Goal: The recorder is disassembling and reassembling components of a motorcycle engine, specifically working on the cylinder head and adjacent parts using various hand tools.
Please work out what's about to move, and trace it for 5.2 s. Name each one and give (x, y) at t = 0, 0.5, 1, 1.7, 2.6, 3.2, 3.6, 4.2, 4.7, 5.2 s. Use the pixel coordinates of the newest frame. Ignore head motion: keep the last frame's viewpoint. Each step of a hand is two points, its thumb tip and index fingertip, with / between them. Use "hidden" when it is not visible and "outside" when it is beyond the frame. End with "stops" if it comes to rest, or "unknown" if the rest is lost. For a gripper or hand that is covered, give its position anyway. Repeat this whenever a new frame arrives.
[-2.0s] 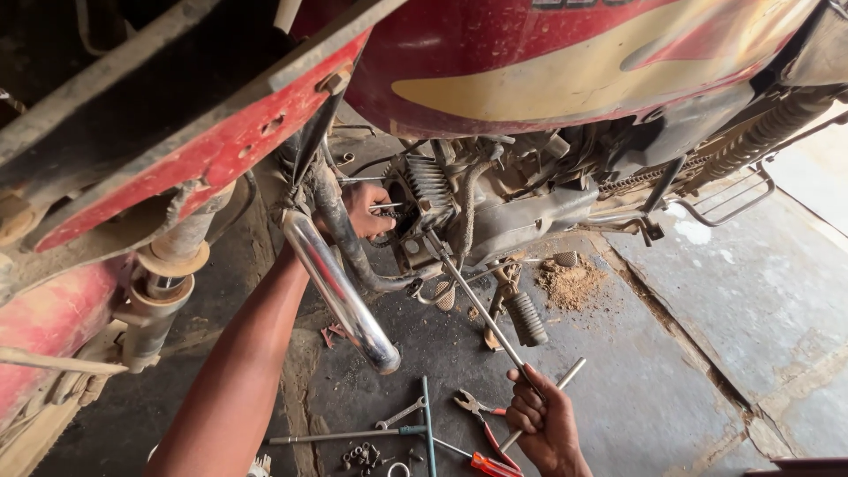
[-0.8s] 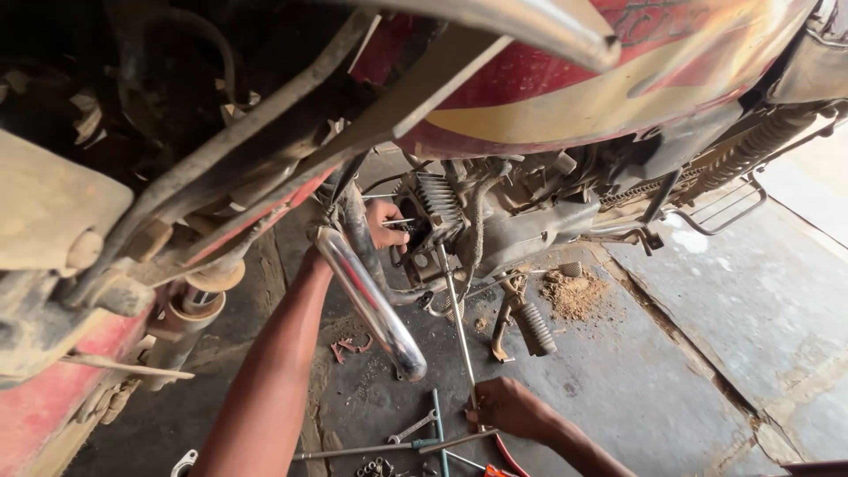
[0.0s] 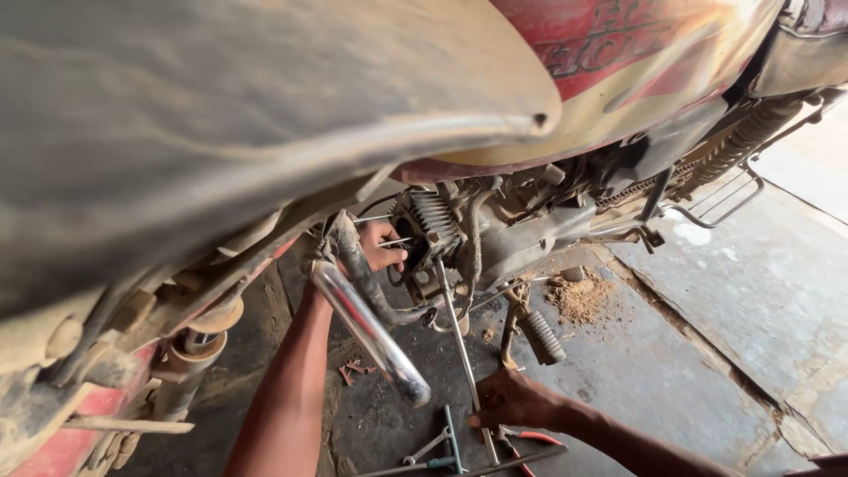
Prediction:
silver T-handle socket wrench: (464, 358) (478, 366) (478, 369) (474, 356) (464, 366) (454, 364) (451, 366) (450, 369) (480, 359) (479, 358)
left hand: (403, 255)/(393, 242) (400, 258)/(392, 257) (399, 260)/(394, 255) (397, 253)/(385, 239) (389, 269)/(402, 259) (368, 277)/(383, 244) (339, 240)/(381, 229) (387, 289)/(406, 262) (387, 283)/(404, 264) (388, 276)/(404, 265)
right hand: (472, 422)/(489, 421) (474, 379)/(473, 401) (463, 382)/(480, 398) (460, 368)/(474, 373) (446, 376)/(457, 384) (439, 377)/(450, 387) (433, 376)/(446, 387) (436, 376)/(447, 388) (465, 339)/(475, 371) (461, 338)/(473, 377)

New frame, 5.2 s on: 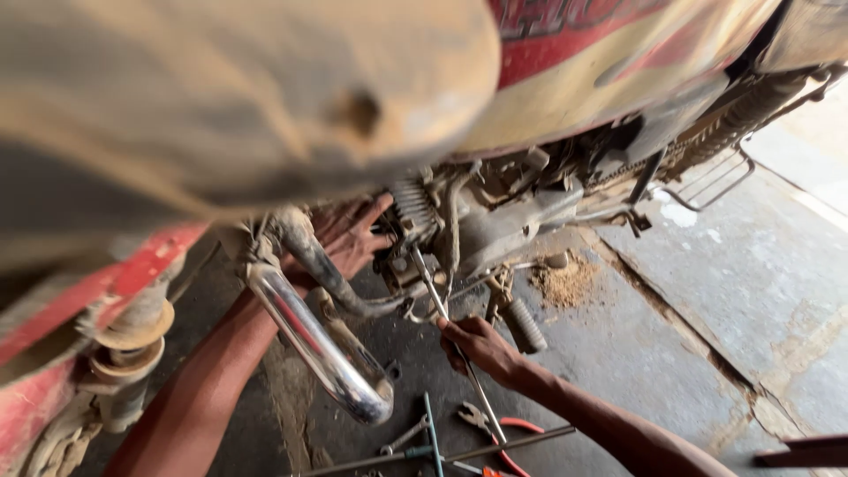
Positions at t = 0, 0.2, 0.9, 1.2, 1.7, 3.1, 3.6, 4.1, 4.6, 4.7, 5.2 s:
silver T-handle socket wrench: (461, 351) (465, 374) (461, 451) outside stops
small silver combination spanner: (405, 436) (405, 436) (405, 436) (405, 436) (405, 436) (405, 436) (405, 436) (405, 436) (405, 436) (405, 436) (388, 400)
small dark engine bolt: hidden hidden hidden hidden hidden hidden (404, 252) (429, 376) (408, 470) stops
left hand: (371, 254)/(388, 243) (381, 254)/(400, 245) (364, 252)/(380, 239) (366, 257)/(381, 237) (364, 256)/(379, 236) (359, 255)/(374, 238) (360, 251)/(373, 234) (353, 244)/(372, 232) (354, 242)/(372, 228) (355, 237)/(373, 227) (358, 248)/(375, 231)
right hand: (446, 321)/(458, 360) (447, 335)/(462, 373) (484, 466)/(494, 462) (437, 390)/(446, 391) (403, 259)/(406, 272) (411, 242)/(396, 266) (413, 243)/(401, 257) (420, 385)/(426, 380) (431, 452)/(433, 434) (424, 446)/(430, 432) (408, 407)/(405, 405)

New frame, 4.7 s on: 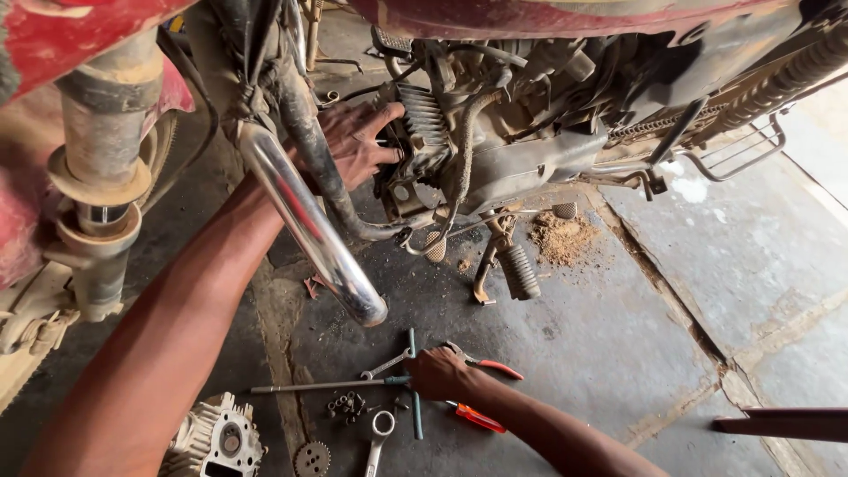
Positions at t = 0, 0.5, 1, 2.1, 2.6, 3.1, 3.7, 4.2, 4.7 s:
small silver combination spanner: (386, 366) (388, 336) (426, 247) (430, 202) (429, 199) (429, 189) (452, 179) (433, 204) (439, 203)
left hand: (371, 167)/(392, 158) (373, 178)/(393, 163) (375, 177)/(395, 162) stops
right hand: (410, 391)/(417, 379) (398, 354)/(396, 351) (419, 247)/(410, 241) (434, 237)/(431, 201) (436, 226)/(441, 190) (438, 217)/(437, 185) (465, 188)/(447, 192) (456, 237)/(444, 204) (450, 234)/(453, 230)

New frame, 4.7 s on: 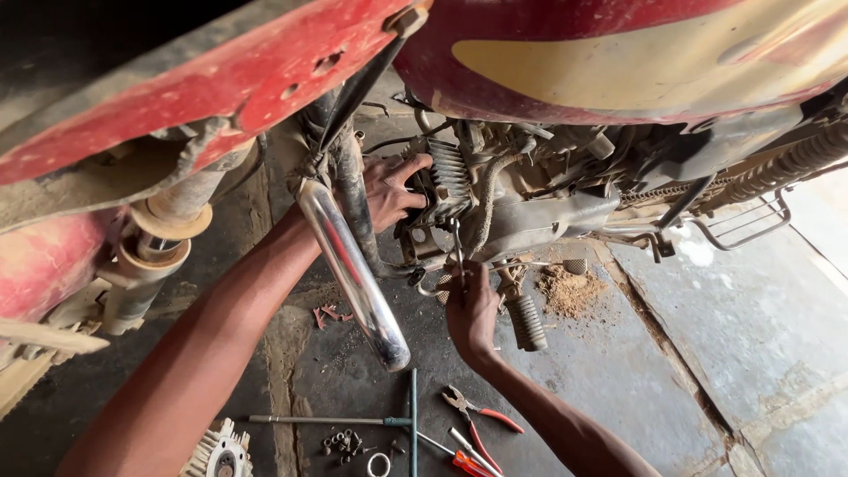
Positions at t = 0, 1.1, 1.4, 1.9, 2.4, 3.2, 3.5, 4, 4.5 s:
small silver combination spanner: (458, 249) (488, 216) (460, 233) (460, 241) (452, 241) (470, 247) (465, 249) (446, 249) (475, 217)
left hand: (401, 217)/(419, 204) (403, 217)/(420, 203) (401, 220)/(420, 203) (399, 216)/(417, 201) (397, 213)/(417, 200) (403, 216)/(420, 203) (404, 216)/(422, 202) (402, 216)/(418, 201) (398, 200)/(415, 202)
right hand: (462, 274)/(465, 271) (504, 213)/(496, 215) (468, 240)/(456, 235) (471, 260)/(465, 245) (461, 259)/(462, 244) (474, 260)/(470, 247) (470, 270)/(468, 248) (443, 272)/(444, 263) (483, 212)/(474, 213)

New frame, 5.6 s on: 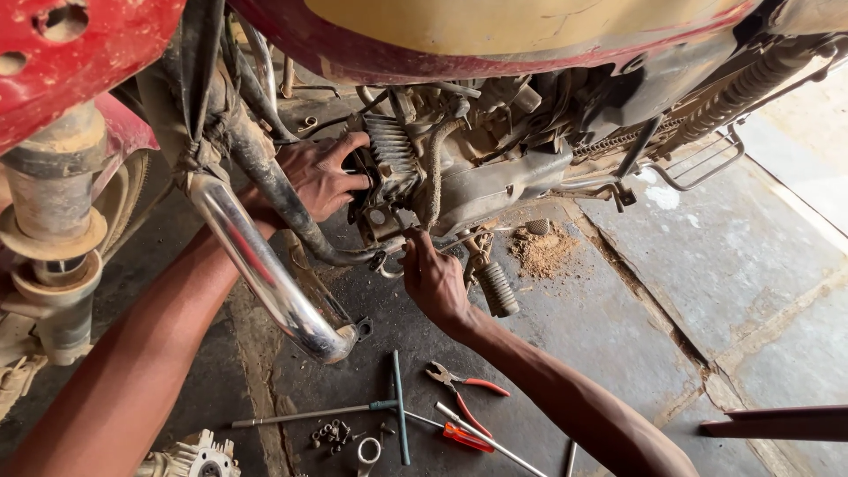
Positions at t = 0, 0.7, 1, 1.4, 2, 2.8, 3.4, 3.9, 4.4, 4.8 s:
small silver combination spanner: (405, 231) (408, 227) (412, 227) (403, 226) (417, 211) (419, 234) (415, 223) (436, 210) (426, 284) (438, 296)
left hand: (349, 203)/(361, 186) (350, 205)/(363, 187) (351, 205)/(363, 189) (352, 204)/(363, 188) (349, 201)/(363, 184) (343, 198)/(358, 189) (348, 203)/(360, 190) (351, 188)/(355, 143) (333, 176)/(349, 174) (304, 212)/(290, 192)
right hand: (409, 248)/(410, 248) (418, 249)/(409, 237) (418, 252)/(408, 235) (404, 252)/(398, 236) (423, 219)/(419, 209) (422, 242)/(428, 238) (412, 238)/(412, 226) (432, 208)/(435, 203) (429, 300)/(417, 290) (444, 297)/(451, 304)

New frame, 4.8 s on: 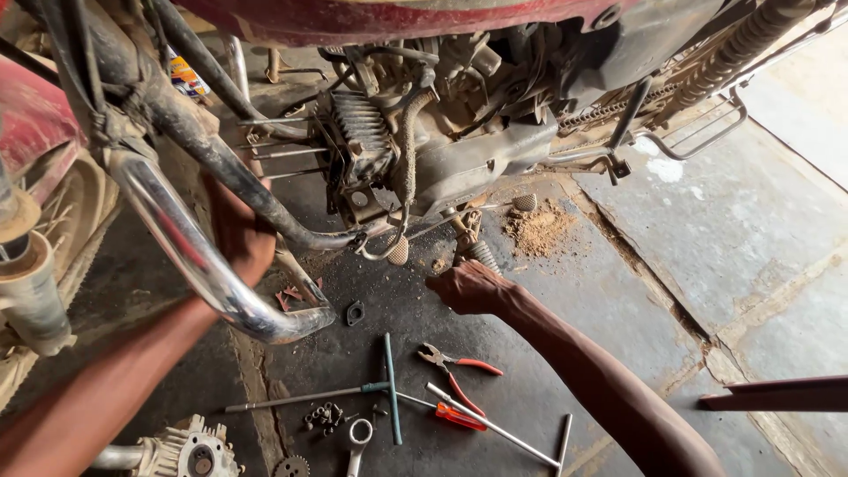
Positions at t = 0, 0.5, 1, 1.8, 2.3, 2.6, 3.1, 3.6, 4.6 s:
left hand: (288, 202)/(273, 183) (414, 290)/(402, 279) (389, 197)/(382, 193) (393, 184)/(394, 194) (388, 185)/(391, 199) (391, 194)/(394, 199) (389, 191)/(389, 209) (388, 185)/(389, 195) (392, 184)/(396, 197)
right hand: (438, 283)/(445, 290) (451, 290)/(451, 295) (448, 302)/(454, 293) (455, 295)/(453, 292) stops

